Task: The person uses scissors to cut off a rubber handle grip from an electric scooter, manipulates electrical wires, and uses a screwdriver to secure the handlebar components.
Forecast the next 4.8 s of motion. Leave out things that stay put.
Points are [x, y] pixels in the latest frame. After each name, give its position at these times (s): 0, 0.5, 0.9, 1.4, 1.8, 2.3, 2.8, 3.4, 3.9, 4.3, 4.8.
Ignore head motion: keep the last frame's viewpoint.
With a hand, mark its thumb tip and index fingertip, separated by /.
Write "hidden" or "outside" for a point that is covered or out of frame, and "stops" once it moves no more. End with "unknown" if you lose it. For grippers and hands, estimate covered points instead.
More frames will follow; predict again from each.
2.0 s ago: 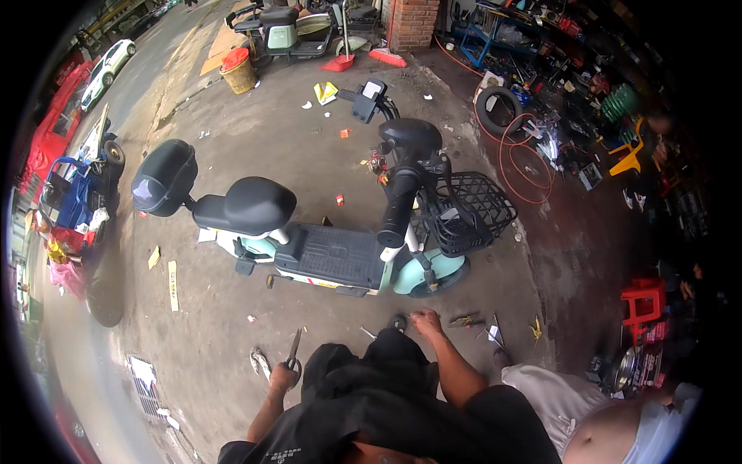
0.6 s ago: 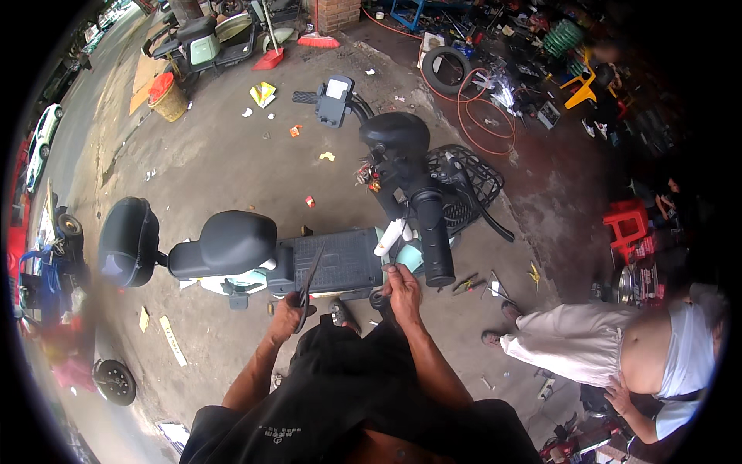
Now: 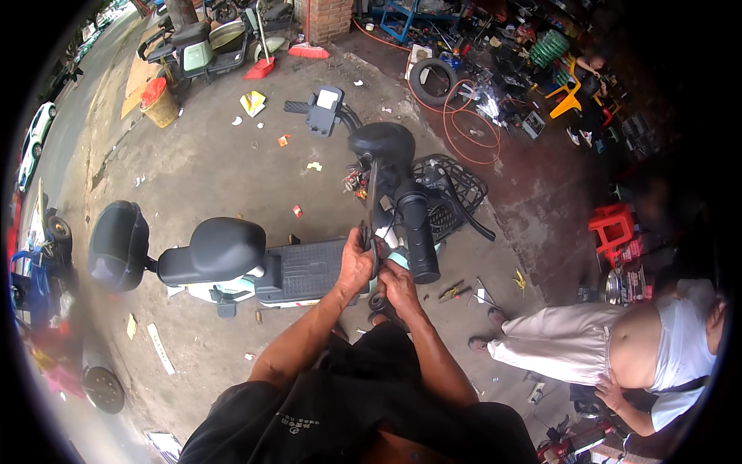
black rubber handle grip with wire: [378, 306] [430, 310] [426, 304] [379, 287] [391, 293] [393, 293] [392, 293] [394, 294] [391, 297] [428, 296] [427, 308]
left hand: [381, 245]/[374, 238] [371, 241]/[364, 228] [381, 237]/[378, 229] [384, 238]/[377, 229] [391, 240]/[383, 232] [390, 244]/[384, 237] [393, 242]/[383, 237] [396, 242]/[384, 234] [397, 243]/[386, 234] [385, 239]/[380, 233] [376, 234]/[370, 229]
right hand: [381, 269]/[376, 272] [369, 259]/[365, 257] [390, 258]/[384, 258] [392, 255]/[389, 253] [398, 241]/[396, 240] [398, 240]/[396, 241] [399, 240]/[398, 239] [403, 239]/[402, 239] [405, 241]/[402, 240] [396, 238]/[392, 236] [378, 234]/[375, 236]

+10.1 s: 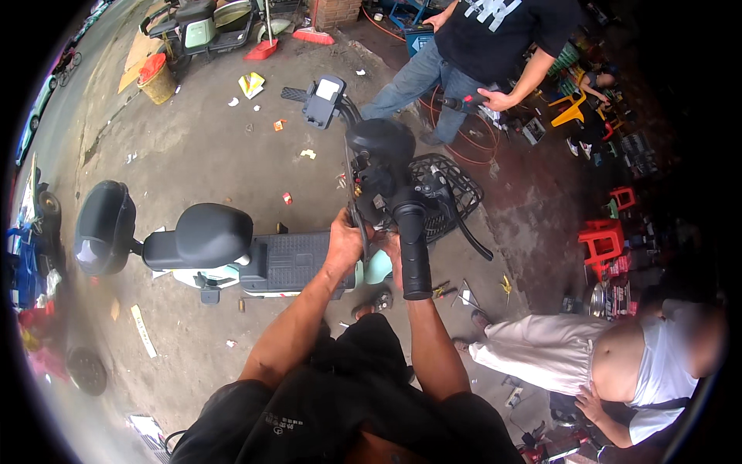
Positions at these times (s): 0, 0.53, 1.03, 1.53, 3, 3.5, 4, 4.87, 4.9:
large black scissors: [354, 206] [359, 218] [266, 314] [260, 318] hidden hidden hidden [335, 250] [335, 250]
black rubber handle grip with wire: hidden [364, 288] [369, 272] [371, 272] hidden hidden hidden [383, 262] [383, 262]
left hand: [372, 229]/[361, 217] [372, 230]/[362, 221] [258, 329]/[257, 319] [257, 338]/[255, 333] unknown
right hand: [394, 234]/[386, 232] [381, 252]/[375, 246] [386, 262]/[383, 253] [388, 262]/[388, 252] [380, 254]/[378, 246] [380, 250]/[379, 243] [376, 247]/[374, 240] [394, 252]/[395, 244] [394, 252]/[395, 244]

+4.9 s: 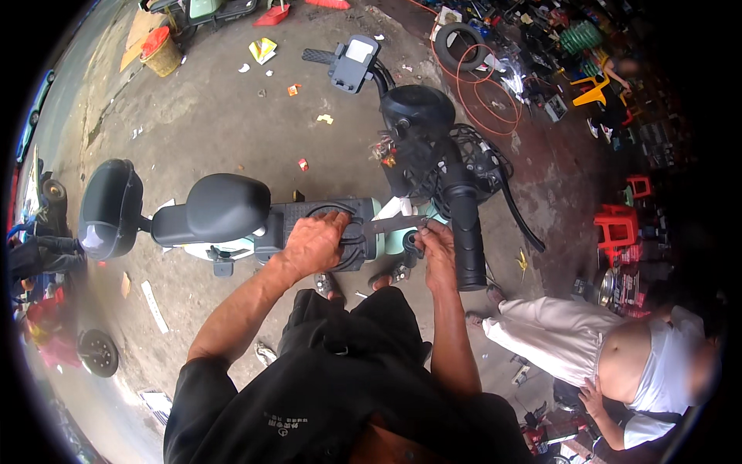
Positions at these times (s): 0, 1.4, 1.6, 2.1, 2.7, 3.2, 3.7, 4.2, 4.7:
left hand: [334, 245]/[342, 222] [334, 245]/[346, 230] [326, 249]/[339, 230] [322, 243]/[329, 229] [322, 247]/[336, 231] [324, 247]/[333, 235] [323, 247]/[336, 231] [324, 243]/[335, 232] [332, 247]/[340, 239]

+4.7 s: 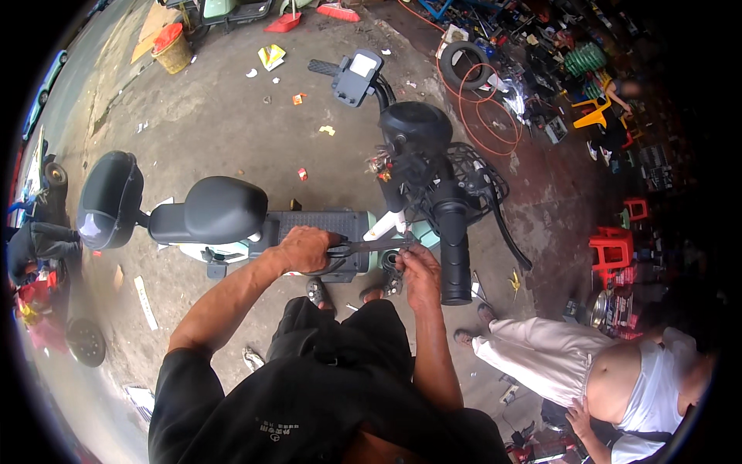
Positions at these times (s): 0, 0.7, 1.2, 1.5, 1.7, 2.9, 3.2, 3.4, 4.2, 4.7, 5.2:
large black scissors: [355, 248] [355, 253] [361, 248] [360, 244] [344, 255] [320, 251] [276, 296] [272, 302] [289, 334] [286, 326] [297, 309]
black rubber handle grip with wire: [392, 260] [392, 261] [392, 263] [390, 260] [392, 262] [375, 285] [415, 298] [429, 283] [447, 255] stops
left hand: [324, 257]/[333, 249] [327, 265]/[334, 256] [336, 255]/[344, 244] [332, 249]/[348, 237] [320, 261]/[335, 246] [307, 264]/[316, 251] [275, 307]/[275, 300] [275, 317]/[272, 310] [303, 363]/[296, 350] [293, 355]/[285, 350] [325, 336]/[318, 332]
right hand: [407, 254]/[406, 246] [407, 254]/[408, 248] [402, 254]/[400, 249] [401, 254]/[399, 250] [406, 254]/[406, 248] [408, 273]/[406, 271] [464, 285]/[466, 281] [505, 269]/[508, 266] [410, 252]/[409, 251] [395, 356]/[400, 351] [405, 241]/[412, 225]

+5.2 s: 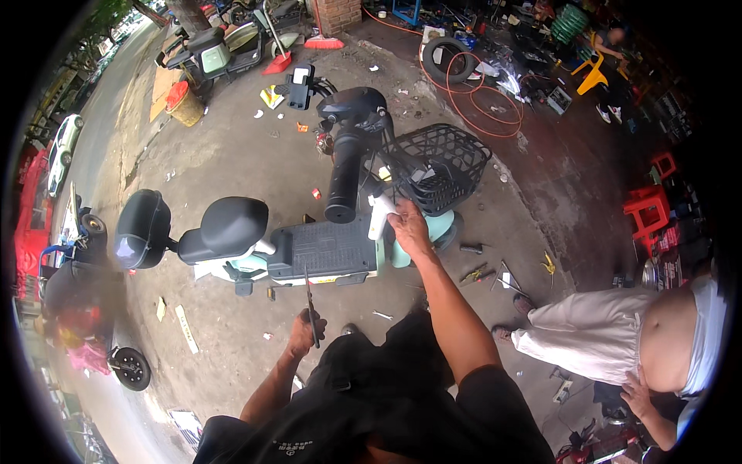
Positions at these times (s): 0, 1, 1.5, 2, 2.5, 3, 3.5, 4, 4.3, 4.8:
large black scissors: [311, 309] [316, 247] [331, 324] [376, 334] [382, 322] [386, 321] stops
red-handled screwdriver: [419, 287] [419, 287] [419, 287] [419, 287] [406, 299] [402, 316] [352, 295] [342, 293] [319, 296] [292, 202]
left hand: [324, 322]/[318, 320] [319, 268]/[314, 260] [324, 339]/[322, 328] [374, 333]/[376, 327] [385, 324]/[386, 313] [399, 336]/[394, 319] [361, 306]/[355, 293] [354, 314]/[349, 305] [334, 320]/[329, 310] [309, 240]/[306, 225]
right hand: [388, 218]/[395, 203] [387, 255]/[391, 247] [374, 386]/[375, 387] [419, 318]/[421, 312] [415, 307]/[418, 305] [398, 316]/[397, 317] [407, 182]/[401, 173] [402, 142]/[390, 142] [414, 143]/[405, 135] [399, 147]/[393, 138]

